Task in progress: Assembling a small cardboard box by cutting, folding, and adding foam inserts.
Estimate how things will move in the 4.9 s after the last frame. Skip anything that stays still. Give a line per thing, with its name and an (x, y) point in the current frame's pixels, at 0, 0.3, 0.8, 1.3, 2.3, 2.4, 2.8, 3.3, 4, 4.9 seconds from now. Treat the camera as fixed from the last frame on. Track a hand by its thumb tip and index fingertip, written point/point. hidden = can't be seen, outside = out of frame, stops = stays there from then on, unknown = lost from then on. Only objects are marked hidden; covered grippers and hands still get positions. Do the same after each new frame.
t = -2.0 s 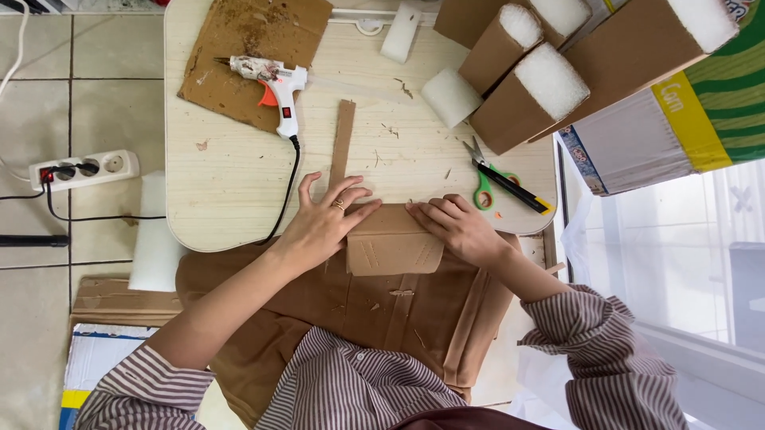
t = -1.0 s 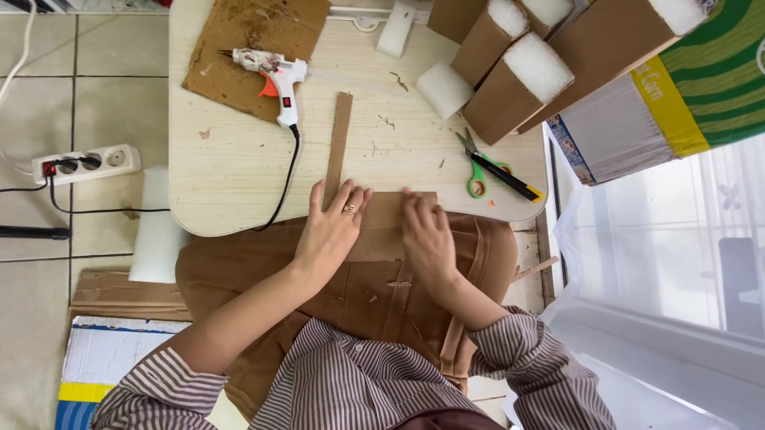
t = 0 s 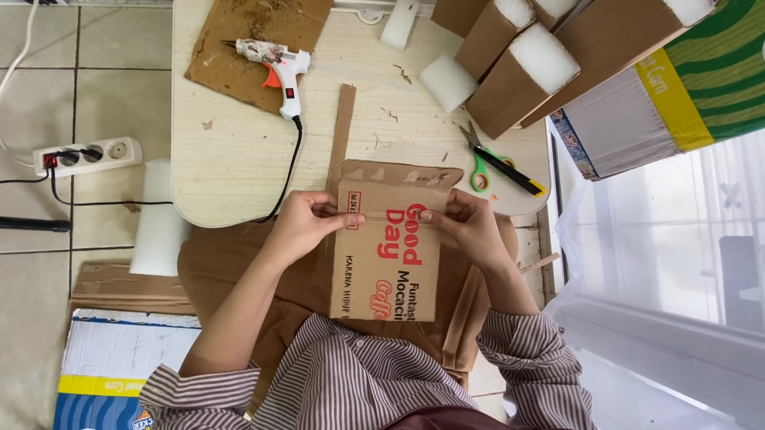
printed Good Day cardboard piece: (390, 242) (392, 238) (387, 267) (382, 280) (383, 224) (384, 233) (370, 258) (381, 201) (354, 219) (311, 149)
white foam block: (448, 82) (448, 82) (448, 82) (448, 82) (448, 82) (448, 82) (448, 82) (448, 82) (448, 82) (435, 69)
left hand: (364, 221)/(345, 218) (358, 214)/(352, 214) (375, 246)/(368, 235) (368, 249)/(359, 239) (321, 246)/(338, 216) (319, 254)/(336, 215) (332, 245)/(347, 223) (292, 242)/(341, 207) (278, 250)/(284, 187) (295, 230)/(273, 199)
right hand: (415, 215)/(428, 212) (427, 215)/(431, 216) (406, 243)/(415, 228) (406, 249)/(414, 236) (423, 217)/(434, 210) (404, 223)/(418, 221) (393, 247)/(400, 220) (398, 235)/(386, 226) (434, 217)/(427, 178) (430, 89)/(454, 38)

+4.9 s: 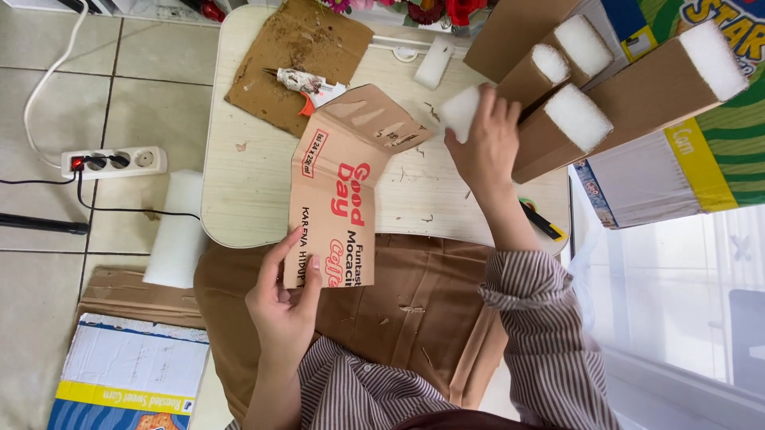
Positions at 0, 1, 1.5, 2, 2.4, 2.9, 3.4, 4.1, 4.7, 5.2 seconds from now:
printed Good Day cardboard piece: (341, 189) (432, 206) (431, 231) (432, 240) (425, 243) (398, 284) (395, 304) (407, 310) (393, 309) (407, 278)
white foam block: (461, 112) (469, 166) (469, 162) (461, 183) (455, 200) (420, 255) (419, 272) (441, 275) (426, 271) (415, 236)
left hand: (319, 266)/(300, 235) (453, 105)/(484, 101) (435, 119)/(487, 129) (434, 132)/(474, 160) (420, 187)/(446, 156) (361, 210)/(436, 201) (401, 236)/(446, 229) (430, 258)/(449, 223) (424, 258)/(441, 226) (433, 240)/(414, 179)
right hand: (455, 130)/(483, 87) (488, 164)/(497, 147) (478, 158)/(492, 141) (465, 177)/(502, 172) (469, 209)/(487, 173) (404, 300)/(473, 252) (403, 316)/(447, 272) (409, 306)/(469, 238) (395, 305)/(450, 233) (401, 269)/(425, 201)

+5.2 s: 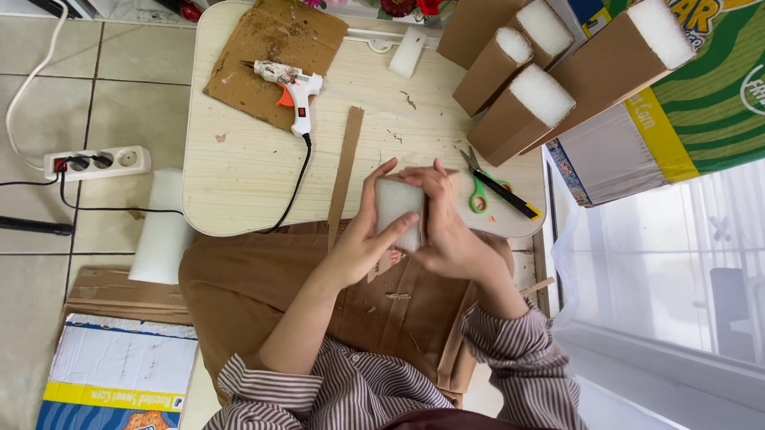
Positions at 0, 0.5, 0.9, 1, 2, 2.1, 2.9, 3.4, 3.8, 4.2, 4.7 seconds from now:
printed Good Day cardboard piece: (392, 253) (410, 175) (408, 179) (407, 180) (376, 158) (381, 158) (387, 142) (387, 143) (394, 141) stops
white foam block: (398, 213) (357, 190) (352, 198) (353, 198) (382, 204) (386, 204) (397, 190) (398, 189) (402, 183) (403, 177) (404, 177)
black and yellow utility knife: (507, 195) (507, 195) (507, 195) (507, 195) (507, 195) (507, 195) (507, 195) (507, 195) (497, 184) (498, 186) (424, 209)
left hand: (415, 213)/(396, 158) (375, 197)/(354, 165) (382, 211)/(348, 174) (384, 213)/(349, 174) (378, 194)/(330, 188) (381, 193)/(332, 188) (386, 183)/(341, 151) (402, 171)/(389, 155) (403, 169)/(390, 152) (406, 167)/(391, 151) (396, 169)/(391, 155)
right hand: (386, 246)/(407, 178) (373, 232)/(352, 151) (379, 237)/(344, 162) (380, 237)/(346, 163) (420, 200)/(450, 175) (410, 200)/(438, 172) (407, 184)/(407, 178) (400, 189)/(402, 190) (490, 191)/(492, 175) (506, 196)/(504, 188) (420, 235)/(434, 208)

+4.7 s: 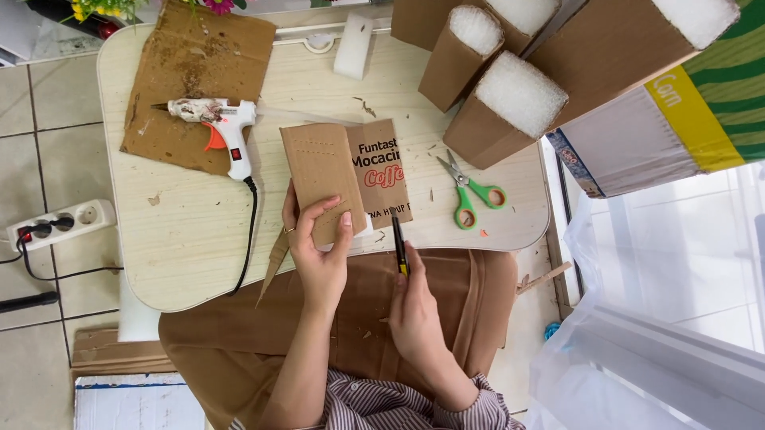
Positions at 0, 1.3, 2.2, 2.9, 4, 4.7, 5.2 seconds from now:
printed Good Day cardboard piece: (344, 179) (344, 176) (346, 178) (349, 180) (350, 212) (365, 206) (358, 206)
white foam block: (362, 227) (366, 227) (368, 227) (367, 228) (300, 199) (322, 110) (312, 99)
black and yellow utility knife: (399, 245) (380, 249) (379, 250) (398, 263) (418, 255) (377, 233) (401, 212)
left hand: (351, 219)/(341, 205) (354, 219)/(342, 204) (356, 218)/(344, 203) (357, 219)/(345, 204) (305, 223)/(324, 159) (310, 102)/(307, 56) (388, 285)/(361, 244)
right hand: (398, 281)/(410, 246) (391, 311)/(389, 253) (390, 324)/(390, 260) (401, 319)/(412, 274) (429, 272)/(424, 265) (386, 259)/(383, 238) (395, 237)/(391, 218)

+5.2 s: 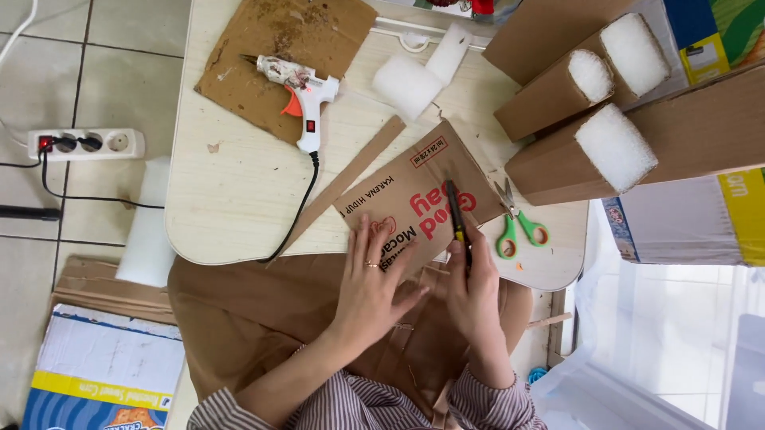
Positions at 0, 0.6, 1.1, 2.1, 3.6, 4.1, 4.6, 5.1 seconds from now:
black and yellow utility knife: (457, 217) (392, 202) (379, 187) (384, 200) (383, 193) stops
left hand: (431, 285)/(417, 239) (378, 279)/(367, 218) (375, 276)/(364, 223) (376, 268)/(364, 219) stops
right hand: (455, 242)/(454, 222) (400, 233)/(398, 205) (394, 234)/(386, 197) (403, 257)/(390, 209) (399, 239)/(388, 199) (401, 249)/(388, 205) (397, 234)/(387, 194) (400, 238)/(388, 197)

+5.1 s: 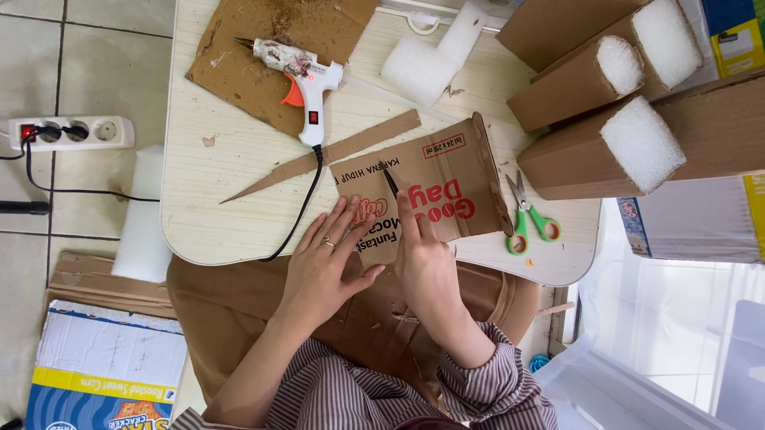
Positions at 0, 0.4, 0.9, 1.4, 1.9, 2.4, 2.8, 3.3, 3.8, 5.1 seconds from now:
black and yellow utility knife: (392, 188) (393, 191) (397, 199) (398, 207) (399, 214) (402, 225) (405, 234) (410, 250) (414, 261) (398, 179)
right hand: (411, 235)/(399, 193) (414, 245)/(401, 200) (416, 257)/(404, 210) (418, 263)/(406, 217) (420, 271)/(407, 226) (422, 282)/(410, 237) (422, 300)/(422, 249) (428, 316)/(426, 263) (431, 329)/(429, 274) (411, 221)/(406, 188)

